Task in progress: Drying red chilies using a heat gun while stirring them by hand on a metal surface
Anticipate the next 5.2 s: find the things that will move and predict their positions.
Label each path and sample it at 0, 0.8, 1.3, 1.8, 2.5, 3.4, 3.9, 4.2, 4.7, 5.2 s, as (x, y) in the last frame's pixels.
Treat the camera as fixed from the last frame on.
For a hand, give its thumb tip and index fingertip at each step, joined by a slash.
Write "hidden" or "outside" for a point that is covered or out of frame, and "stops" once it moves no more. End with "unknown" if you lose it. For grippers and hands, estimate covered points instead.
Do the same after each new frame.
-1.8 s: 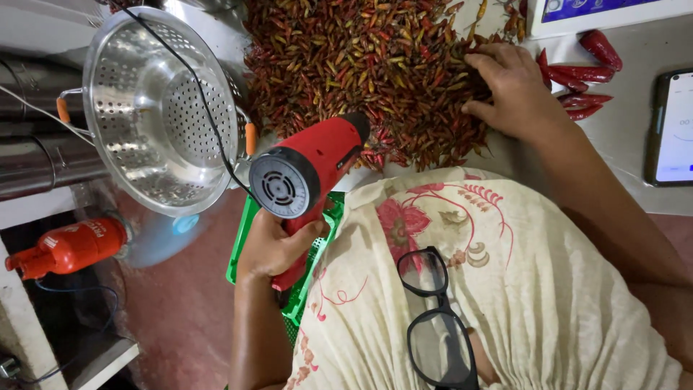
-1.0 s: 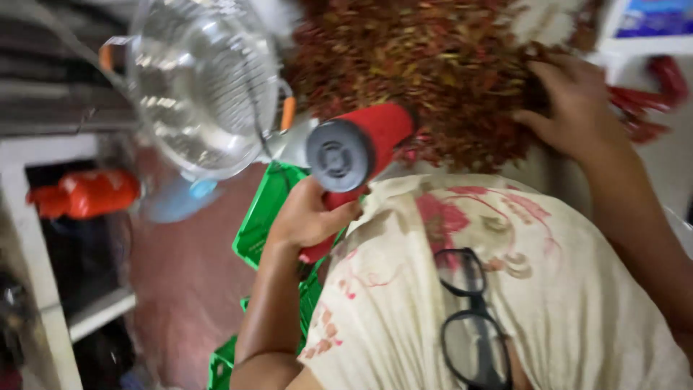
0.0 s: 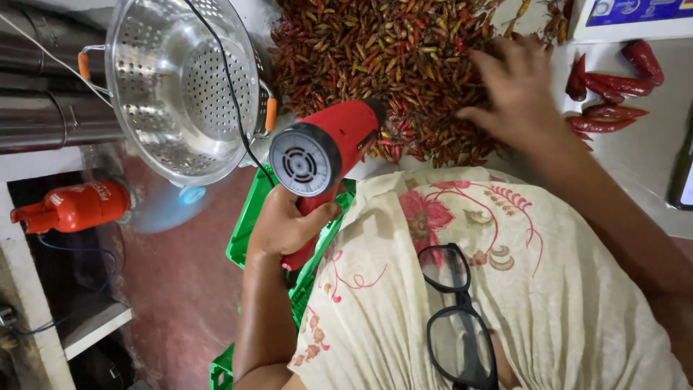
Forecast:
red heat gun: (323, 149) (323, 149) (330, 145) (338, 143) (335, 140) (313, 129) (366, 117) (328, 122) (331, 135) (318, 127)
pile of small red chilies: (390, 67) (393, 65) (401, 65) (401, 64) (402, 63) (404, 63) (404, 44) (404, 52) stops
left hand: (333, 208)/(338, 189) (334, 209)/(337, 195) (340, 205)/(344, 187) (346, 204)/(350, 189) (344, 203)/(349, 191) (333, 194)/(338, 186) (367, 186)/(364, 178) (345, 188)/(341, 184) (343, 200)/(350, 188) (336, 189)/(340, 182)
right hand: (458, 115)/(473, 48) (492, 42)/(490, 26) (518, 45)/(514, 34) (517, 46)/(515, 36) (520, 48)/(520, 38) (444, 61)/(442, 32) (508, 59)/(524, 16) (444, 125)/(438, 55) (490, 47)/(490, 30) (416, 114)/(424, 34)

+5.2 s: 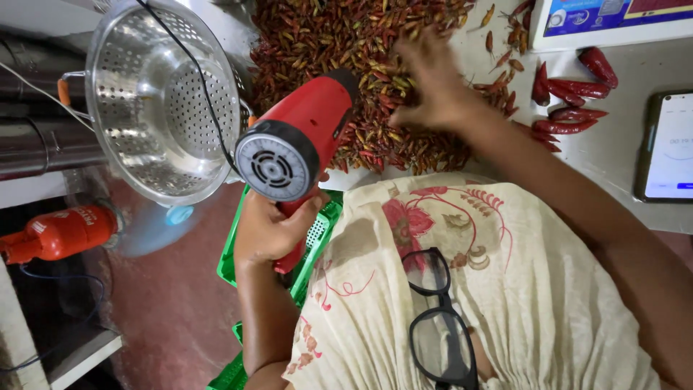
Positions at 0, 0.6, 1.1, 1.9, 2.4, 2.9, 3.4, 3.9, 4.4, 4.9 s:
red heat gun: (296, 139) (289, 148) (295, 145) (282, 153) (273, 147) (271, 121) (262, 126) (269, 111) (339, 126) (317, 107)
pile of small red chilies: (374, 67) (369, 69) (374, 68) (369, 43) (370, 49) (374, 46) (373, 47) (371, 52) (378, 43) (396, 71)
left hand: (316, 198)/(321, 190) (311, 208)/(317, 196) (314, 207)/(318, 195) (306, 210)/(309, 200) (297, 203)/(300, 193) (297, 184)/(303, 175) (294, 184)/(299, 175) (303, 176)/(307, 168) (339, 194)/(344, 183) (331, 171)/(323, 158)
right hand: (392, 122)/(393, 47) (438, 78)/(433, 54) (447, 122)/(455, 54) (400, 78)/(389, 34) outside (423, 58)/(411, 37) (390, 52)/outside (418, 55)/(419, 9) (480, 53)/(479, 27) (455, 64)/(458, 33)

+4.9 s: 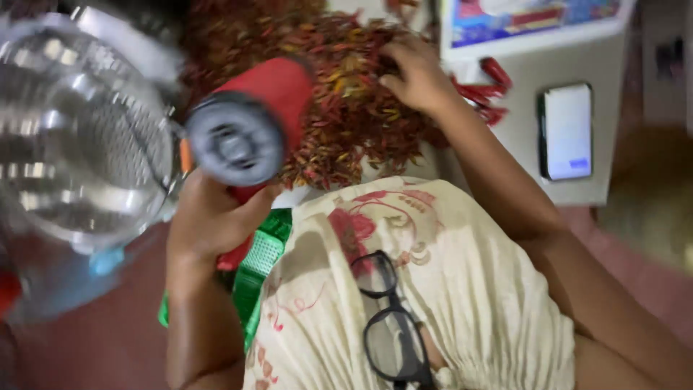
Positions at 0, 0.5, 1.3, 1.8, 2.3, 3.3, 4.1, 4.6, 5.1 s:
red heat gun: (253, 125) (260, 128) (246, 137) (217, 158) (219, 173) (243, 189) (259, 197) (152, 230) (134, 210)
pile of small red chilies: (330, 87) (336, 82) (324, 91) (309, 84) (310, 83) (309, 85) (304, 91) (300, 102) (295, 103)
left hand: (275, 188)/(265, 176) (267, 190)/(259, 166) (277, 197)/(273, 179) (255, 214)/(260, 206) (254, 230)/(257, 215) (273, 247)/(243, 216) (270, 261)/(274, 256) (204, 282)/(205, 262) (171, 267)/(172, 266)
right hand: (384, 79)/(383, 51) (391, 82)/(390, 48) (371, 97)/(375, 66) (344, 112)/(336, 64) (391, 64)/(393, 41) (355, 109)/(354, 75) (379, 147)/(374, 71) (321, 102)/(310, 70) (297, 96)/(278, 45)

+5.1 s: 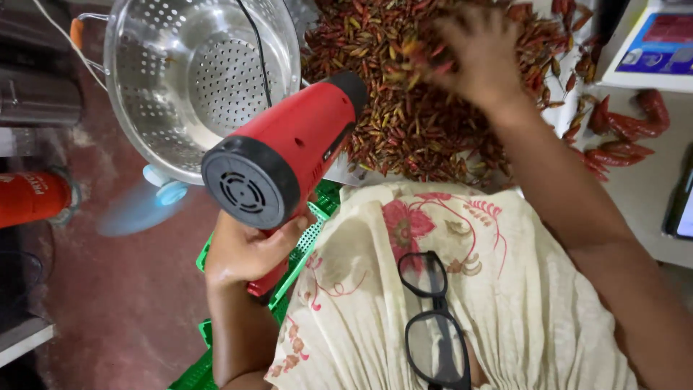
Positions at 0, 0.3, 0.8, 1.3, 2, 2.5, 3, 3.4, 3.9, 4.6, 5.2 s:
red heat gun: (281, 154) (278, 118) (284, 79) (281, 80) (351, 119) (317, 128) (299, 138) (300, 139) (280, 135) (271, 142) (380, 117)
pile of small red chilies: (428, 85) (433, 76) (450, 61) (444, 54) (460, 80) (446, 89) (439, 96) (438, 101) (434, 103) (426, 100) (475, 72)
left hand: (301, 219)/(302, 219) (295, 184)/(302, 177) (303, 148)/(308, 142) (295, 148)/(305, 143) (346, 188)/(350, 189) (327, 199)/(337, 188) (311, 208)/(322, 195) (313, 209)/(325, 189) (300, 204)/(307, 184) (291, 207)/(301, 194) (378, 187)/(376, 190)
right hand: (432, 78)/(435, 21) (454, 51)/(466, 16) (386, 133)/(368, 92) (424, 121)/(421, 96) (515, 112)/(513, 101) (432, 135)/(423, 108) (469, 139)/(456, 120) (452, 190)/(440, 158) (411, 165)/(399, 152) (361, 175)/(368, 176) (566, 169)/(577, 166)

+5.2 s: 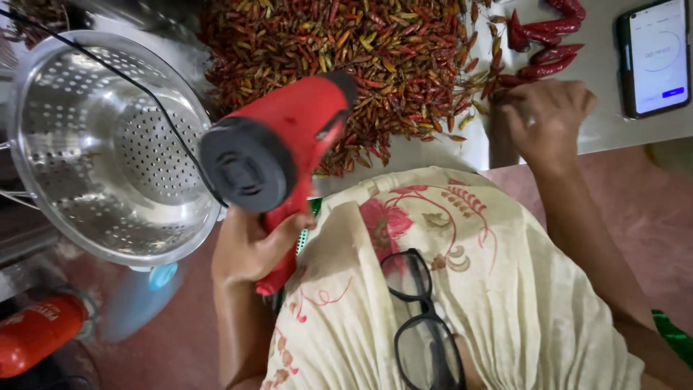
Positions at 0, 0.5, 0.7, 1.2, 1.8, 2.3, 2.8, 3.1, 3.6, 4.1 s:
red heat gun: (277, 145) (209, 156) (212, 174) (218, 133) outside outside (189, 40) (216, 52) (223, 70) outside
pile of small red chilies: (346, 63) (351, 62) (344, 59) (340, 29) outside outside outside (347, 16) outside (408, 8)
left hand: (305, 213)/(308, 214) (257, 223)/(260, 199) (259, 236)/(256, 207) (259, 195)/(271, 187) (294, 59)/(280, 32) (275, 59)/(269, 52) (243, 94)/(245, 86) (261, 102)/(271, 101) (265, 139)/(272, 133) (346, 71)/(333, 32)
right hand: (502, 102)/(510, 95) (398, 99)/(391, 72) (371, 67)/(362, 21) (343, 27)/outside (420, 37)/(426, 28) outside outside outside outside (449, 87)/(440, 77)

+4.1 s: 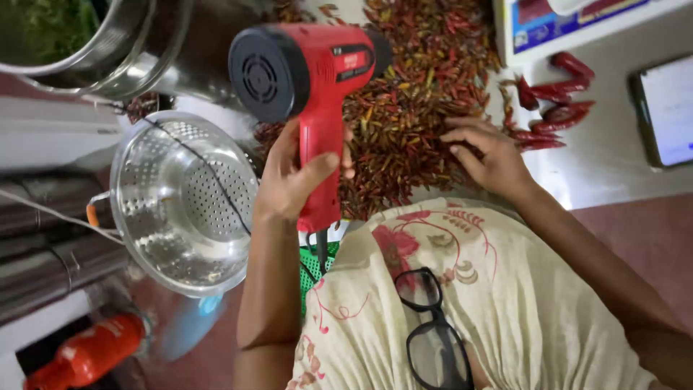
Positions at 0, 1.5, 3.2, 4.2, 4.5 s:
red heat gun: (309, 76) (215, 185) (245, 176) (225, 176) (218, 173)
pile of small red chilies: (395, 106) (357, 111) (364, 105) stops
left hand: (346, 157)/(339, 123) (266, 229)/(259, 209) (276, 232)/(282, 223) (261, 229)/(269, 210) (257, 225)/(263, 205)
right hand: (453, 146)/(444, 138) (373, 120)/(368, 99) (373, 30)/outside (322, 48)/(311, 16) (324, 84)/(298, 50)

